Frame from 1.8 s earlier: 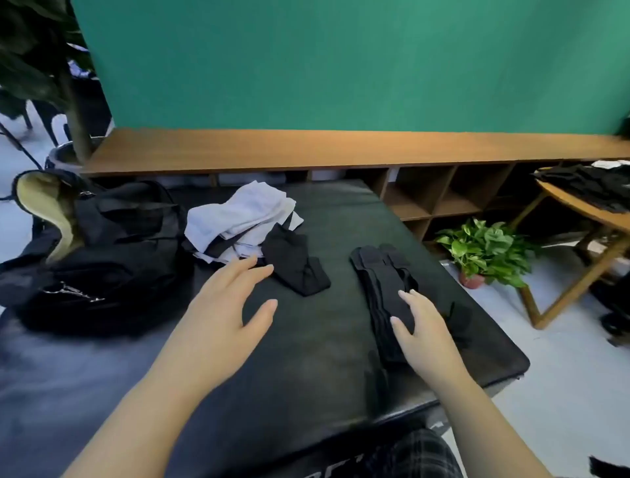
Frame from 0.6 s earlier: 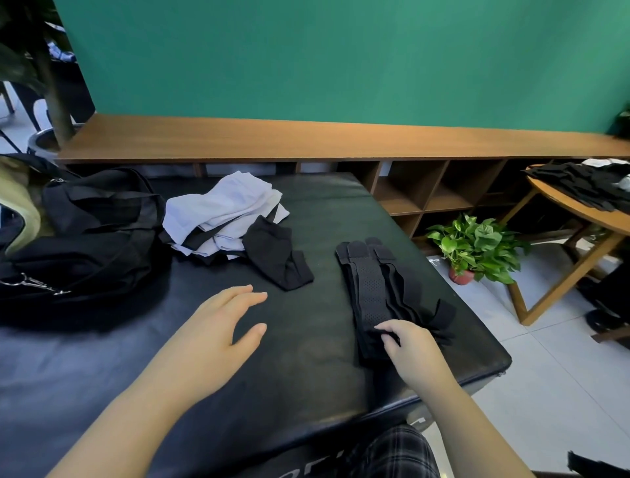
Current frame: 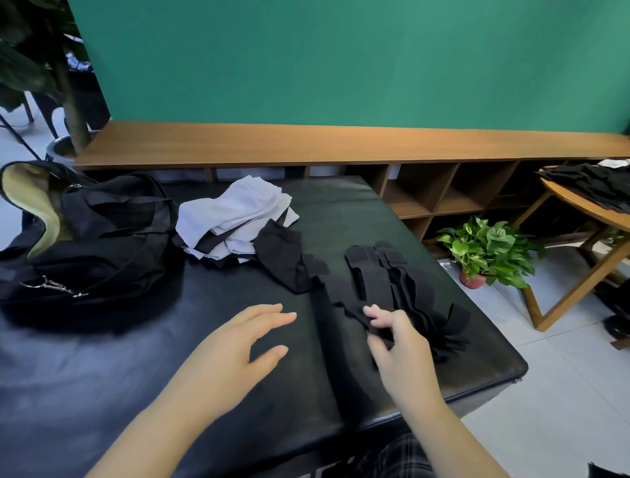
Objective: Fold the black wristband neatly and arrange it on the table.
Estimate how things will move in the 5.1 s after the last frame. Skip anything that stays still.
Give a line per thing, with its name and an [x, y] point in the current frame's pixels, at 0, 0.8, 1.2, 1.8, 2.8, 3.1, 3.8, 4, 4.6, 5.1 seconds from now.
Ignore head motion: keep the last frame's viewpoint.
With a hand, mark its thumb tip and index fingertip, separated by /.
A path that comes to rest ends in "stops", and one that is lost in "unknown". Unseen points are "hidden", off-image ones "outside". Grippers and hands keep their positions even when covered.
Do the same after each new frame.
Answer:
black wristband: [343, 294] [267, 355] [243, 365] [239, 360] [238, 349] [245, 348] [247, 355] [244, 352] [241, 345] [238, 351]
left hand: [288, 348]/[303, 318] [258, 426]/[271, 410] [241, 422]/[254, 412] [249, 458]/[255, 390] [236, 428]/[254, 416] [230, 419]/[240, 404] [238, 414]/[235, 384] [238, 407]/[239, 373] [239, 397]/[236, 371] [224, 400]/[217, 395]
right hand: [370, 334]/[373, 332] [298, 398]/[271, 379] [268, 395]/[256, 385] [251, 371]/[245, 335] [251, 343]/[241, 320] [276, 382]/[249, 366] [256, 396]/[254, 376] [259, 395]/[253, 374] [258, 388]/[250, 370] [260, 390]/[266, 384]

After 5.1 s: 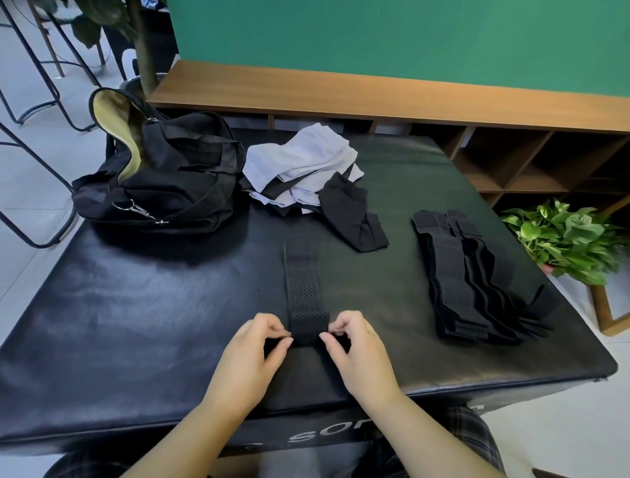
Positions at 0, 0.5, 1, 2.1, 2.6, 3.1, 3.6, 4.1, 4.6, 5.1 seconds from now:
black wristband: [304, 297] [302, 293] [307, 293] [315, 306] [305, 312] [302, 315] [300, 301] [300, 302] [279, 311] [177, 315]
left hand: [288, 340]/[283, 334] [293, 340]/[295, 312] [293, 330]/[297, 309] [300, 335]/[303, 310] [285, 334]/[299, 313] [285, 335]/[292, 318] [283, 302]/[280, 290] [286, 317]/[287, 290] [265, 338]/[271, 314] [166, 342]/[169, 317]
right hand: [321, 337]/[330, 332] [320, 335]/[315, 313] [321, 326]/[313, 319] [316, 335]/[322, 309] [322, 334]/[316, 305] [312, 330]/[309, 319] [309, 300]/[316, 279] [312, 310]/[310, 297] [291, 322]/[286, 313] [197, 329]/[182, 314]

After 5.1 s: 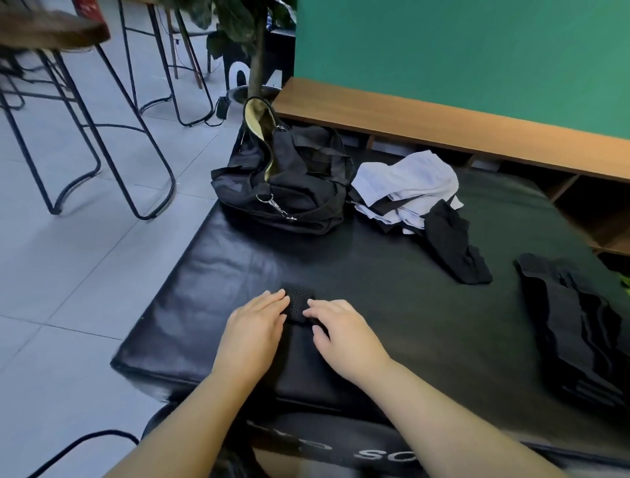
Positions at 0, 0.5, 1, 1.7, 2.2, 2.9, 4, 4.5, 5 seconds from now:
black wristband: [298, 305] [247, 279] [245, 266] [240, 271] stops
black wristband: [568, 320] [568, 320] [568, 320] [568, 320] [568, 320] [568, 320] [509, 315] [494, 325] [501, 336]
left hand: [278, 326]/[284, 304] [230, 292]/[234, 274] [241, 294]/[248, 273] [387, 331]/[389, 311] [415, 350]/[422, 327] [413, 358]/[426, 335] [503, 373]/[518, 357] [483, 369]/[504, 380] [471, 379]/[498, 381]
right hand: [315, 321]/[300, 304] [266, 314]/[254, 282] [292, 307]/[281, 273] [472, 350]/[476, 315] [585, 400]/[575, 361] [584, 381]/[570, 361] [512, 386]/[516, 376] [565, 309]/[545, 291] [527, 317]/[520, 294]

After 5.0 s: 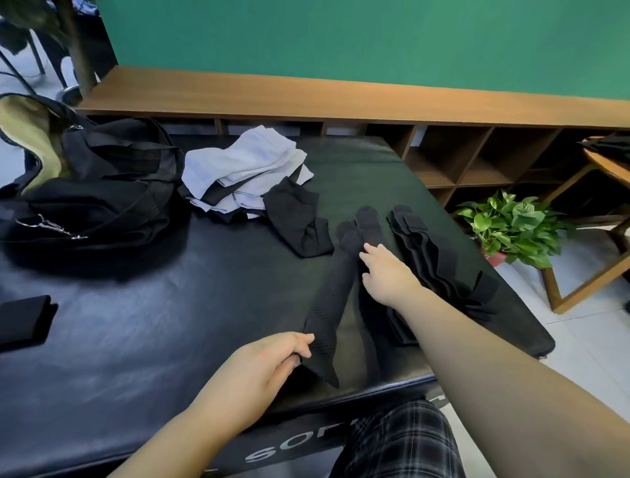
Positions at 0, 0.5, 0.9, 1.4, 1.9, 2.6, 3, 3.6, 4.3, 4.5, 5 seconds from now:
black wristband: [333, 299] [315, 309] [283, 326] [254, 334] [239, 321] [235, 325] [233, 323] [235, 319] [237, 314] [236, 316] [241, 296]
left hand: [296, 355]/[312, 350] [257, 365]/[273, 367] [224, 386]/[243, 388] [227, 413]/[236, 405] [205, 403]/[217, 395] [228, 396]/[235, 360] [238, 434]/[243, 365] [230, 413]/[241, 374] [230, 371]/[223, 353] [224, 386]/[231, 343] [215, 345]/[221, 329]
right hand: [366, 270]/[362, 249] [363, 272]/[356, 250] [353, 269]/[349, 248] [262, 317]/[266, 283] [241, 300]/[241, 267] [234, 343]/[230, 303] [236, 305]/[236, 276] [262, 340]/[245, 319] [251, 360]/[249, 343] [247, 368]/[246, 344] [247, 340]/[245, 337]

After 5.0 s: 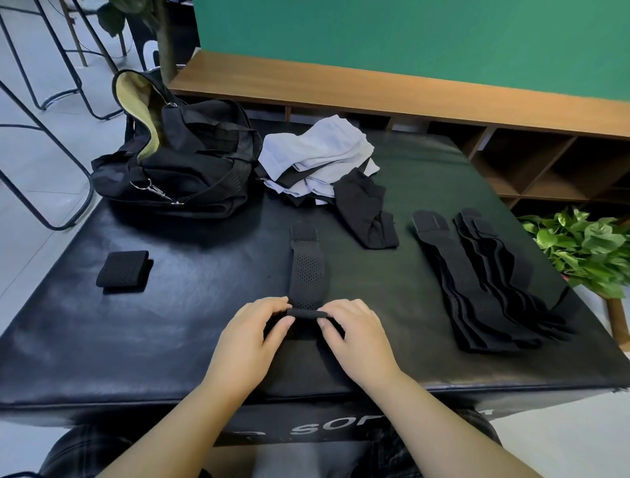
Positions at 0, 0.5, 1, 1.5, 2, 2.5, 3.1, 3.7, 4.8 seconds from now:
black wristband: [308, 277] [302, 278] [306, 276] [297, 276] [305, 283] [302, 279] [305, 289] [304, 287] [237, 288]
left hand: [289, 318]/[294, 304] [290, 309]/[285, 304] [283, 311]/[291, 287] [290, 302]/[291, 294] [287, 308]/[290, 300] [286, 310]/[292, 287] [288, 302]/[291, 291] [291, 308]/[291, 288] [235, 331]/[231, 305]
right hand: [319, 317]/[313, 315] [312, 304]/[321, 281] [316, 316]/[308, 290] [317, 301]/[314, 294] [312, 308]/[318, 297] [315, 305]/[314, 280] [319, 303]/[328, 301] [316, 304]/[316, 281] [261, 320]/[242, 289]

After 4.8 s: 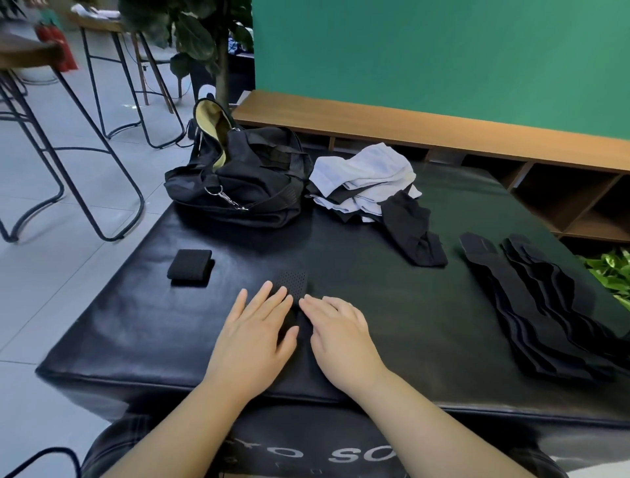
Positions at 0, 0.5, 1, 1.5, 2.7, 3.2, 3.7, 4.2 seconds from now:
black wristband: [292, 292] [239, 270] [226, 260] stops
black wristband: [515, 299] [515, 299] [515, 299] [515, 299] [513, 295] [514, 295] [471, 301] [463, 310]
left hand: [292, 330]/[285, 308] [240, 305]/[234, 282] [234, 299]/[223, 273] [305, 320]/[291, 289] [384, 353]/[377, 320] [384, 352]/[378, 321] [389, 358]/[387, 323] [441, 363]/[444, 360]
right hand: [317, 323]/[299, 292] [268, 305]/[248, 275] [265, 300]/[255, 266] [359, 313]/[367, 273] [570, 367]/[564, 343] [538, 346]/[536, 333] [478, 365]/[472, 346] [466, 381]/[458, 342]

